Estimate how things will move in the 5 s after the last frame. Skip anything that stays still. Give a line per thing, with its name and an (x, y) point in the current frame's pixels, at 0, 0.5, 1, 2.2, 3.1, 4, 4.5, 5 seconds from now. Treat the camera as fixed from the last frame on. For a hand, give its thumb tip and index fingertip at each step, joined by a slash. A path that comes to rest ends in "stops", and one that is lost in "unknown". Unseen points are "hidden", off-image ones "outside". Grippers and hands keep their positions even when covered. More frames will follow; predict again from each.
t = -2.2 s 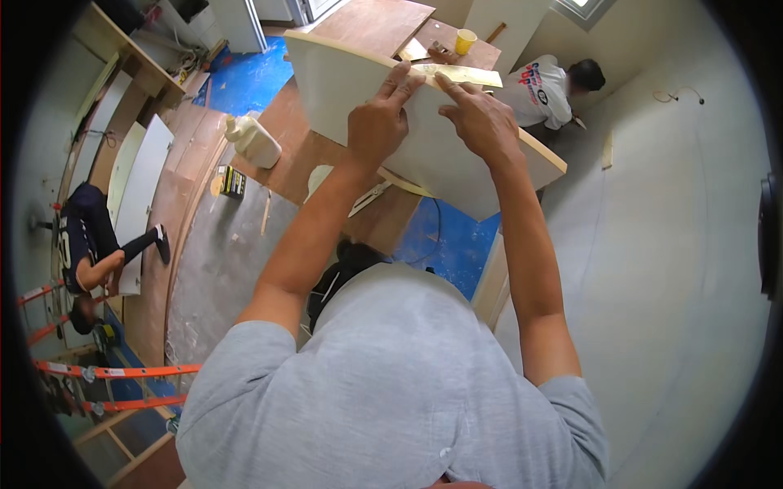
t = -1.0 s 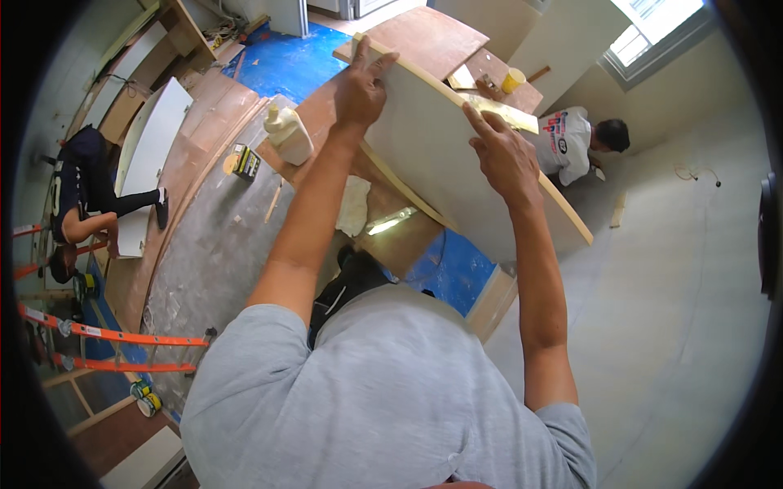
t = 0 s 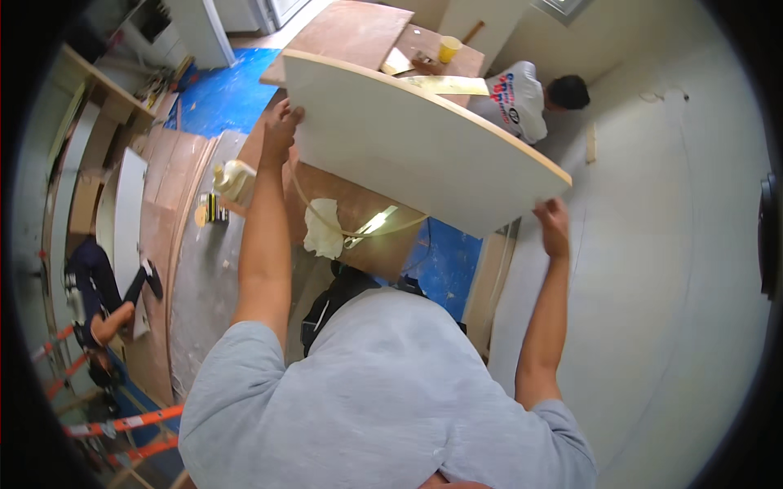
pale laminated wooden panel: (410, 147) (448, 142) (417, 211) (413, 213) (425, 191) (412, 158) (410, 189) (402, 169)
thin cream edge-banding strip: (346, 233) (346, 233) (344, 303) (327, 307) (344, 302) (342, 265) (334, 263) (377, 255)
left hand: (298, 109)/(295, 100) (331, 79)/(320, 87) (306, 176)/(298, 186) (313, 245)/(305, 247) (314, 204)/(309, 200) (301, 187)/(295, 179) (304, 206)/(303, 188) (314, 231)/(341, 203)
right hand: (538, 196)/(545, 182) (572, 153)/(565, 153) (527, 181)/(519, 182) (517, 167)/(511, 169) (547, 175)/(540, 177) (547, 194)/(552, 180) (550, 228)/(555, 218) (552, 207)/(554, 191)

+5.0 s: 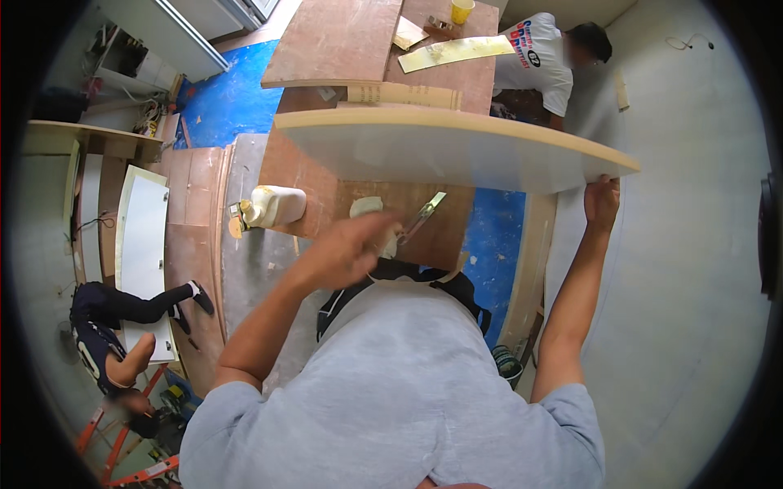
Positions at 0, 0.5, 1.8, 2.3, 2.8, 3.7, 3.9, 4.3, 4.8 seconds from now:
pale laminated wooden panel: (447, 149) (456, 154) (455, 195) (451, 177) (474, 157) (504, 179) (510, 177) (495, 185) (493, 180)
thin cream edge-banding strip: (450, 274) hidden (349, 144) (359, 79) stops
long flat wooden stick: (411, 119) (411, 119) (432, 101) (485, 0) outside (491, 271) (658, 294) (432, 301) (392, 277)
right hand: (608, 179)/(608, 160) (602, 183)/(605, 168) (580, 213)/(623, 176) (574, 194)/(602, 163) (557, 163)/(564, 125) (532, 167)/(540, 148) (533, 169)/(542, 148) (532, 178)/(542, 156) (533, 169)/(544, 147)

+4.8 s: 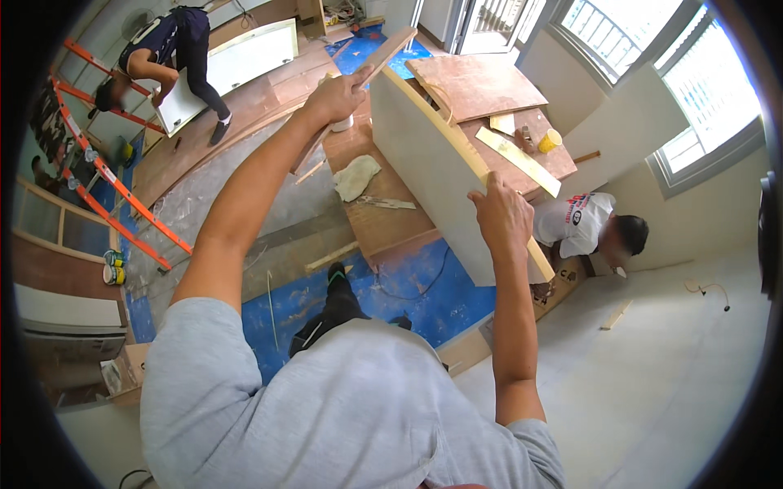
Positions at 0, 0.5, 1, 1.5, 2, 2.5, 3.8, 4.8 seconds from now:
pale laminated wooden panel: (443, 174) (447, 179) (456, 180) (467, 194) (465, 197) (465, 201) (454, 183) (461, 203)
long flat wooden stick: (349, 93) (402, 149) (422, 167) (415, 153) (484, 242) (505, 283) (409, 135) (507, 294)
left hand: (361, 94)/(369, 67) (403, 155)/(418, 118) (410, 180)/(429, 148) (402, 157)/(422, 125) (448, 247)/(476, 219) (462, 287)/(500, 260) (397, 156)/(420, 124) (467, 314)/(504, 290)
right hand: (474, 195)/(494, 191) (476, 192)/(496, 188) (476, 191)/(497, 187) (515, 252)/(533, 242) (510, 255)/(524, 250) (509, 252)/(524, 246) (514, 259)/(532, 252) (512, 251)/(527, 245)

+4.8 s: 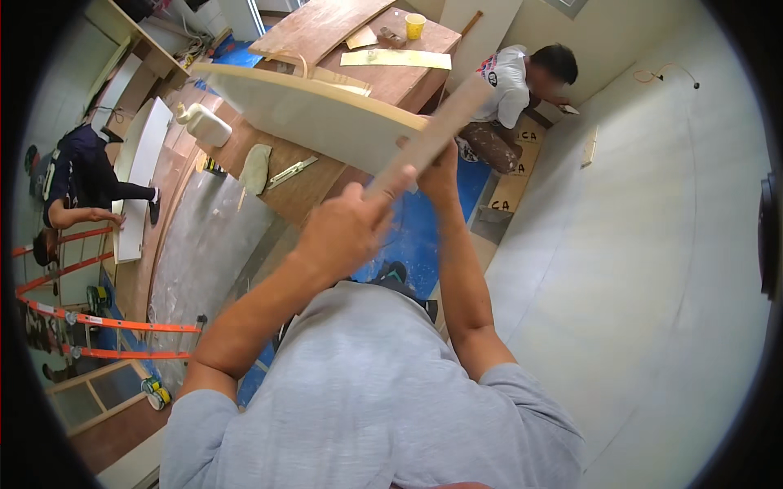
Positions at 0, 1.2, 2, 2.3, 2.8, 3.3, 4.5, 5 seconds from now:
pale laminated wooden panel: (324, 122) (352, 98) (340, 91) (347, 100) (343, 98) (333, 96) (313, 96) (310, 97)
long flat wooden stick: (401, 174) (254, 157) (244, 163) stops
left hand: (386, 220)/(408, 173) (267, 161)/(248, 155) (340, 34)/(352, 21) (350, 42)/(362, 27) (341, 42)/(347, 31) (344, 37)/(333, 42) (296, 36)/(293, 43) (297, 37)/(295, 42)
right hand: (406, 134)/(418, 119) (455, 67)/(471, 65) (452, 75)/(468, 68) (455, 84)/(471, 77) (460, 94)/(473, 85) (452, 102)/(476, 84) (334, 63)/(331, 42) (321, 62)/(310, 43)

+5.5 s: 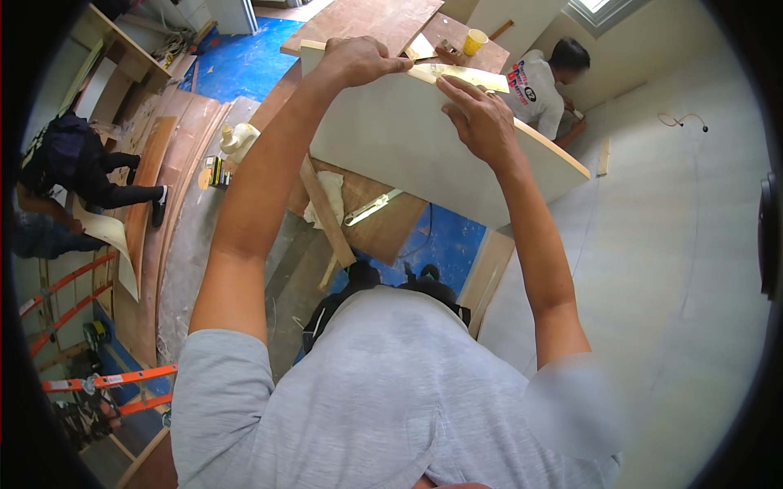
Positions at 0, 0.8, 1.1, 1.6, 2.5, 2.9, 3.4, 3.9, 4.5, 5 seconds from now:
pale laminated wooden panel: (426, 141) (411, 144) (395, 143) (400, 144) (425, 141) (433, 150) (460, 116) (494, 155) (457, 197) (440, 216)
left hand: (408, 68)/(381, 69) (309, 39)/(316, 36) (302, 46)/(311, 42) (318, 55)/(314, 45) (315, 61)/(306, 45) (307, 63)/(302, 46) (329, 35)/(333, 32) (338, 54)/(330, 64) (316, 156)/(314, 159) (321, 180)/(318, 187)
right hand: (448, 108)/(441, 84) (390, 80)/(393, 72) (391, 83)/(392, 72) (330, 70)/(341, 54) (500, 135)/(501, 117) (571, 182)/(580, 165) (570, 155)/(571, 149) (613, 147)/(605, 143) (568, 141)/(559, 139) (536, 150)/(529, 155)

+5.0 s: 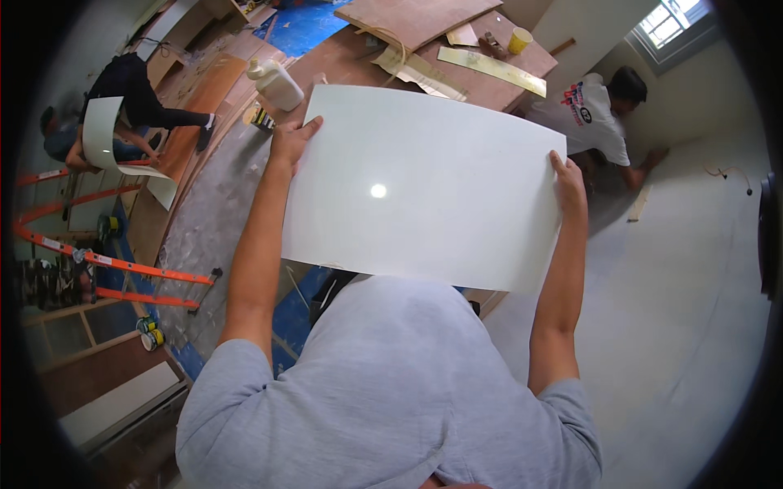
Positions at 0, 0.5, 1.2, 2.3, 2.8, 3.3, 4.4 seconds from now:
pale laminated wooden panel: (426, 186) (433, 193) (442, 190) (448, 106) (446, 110) (460, 121) (460, 123)
left hand: (321, 118)/(320, 127) (320, 123)/(318, 136) (310, 119)/(311, 121) (323, 56)/(325, 47) (312, 64)/(313, 52) (560, 105)/(563, 61) (463, 65)/(455, 29)
right hand: (551, 151)/(546, 157) (553, 157)/(549, 162) (566, 147)/(562, 156) (609, 161)/(605, 148) (588, 161)/(590, 151) (577, 155)/(585, 152) (574, 159)/(585, 155)

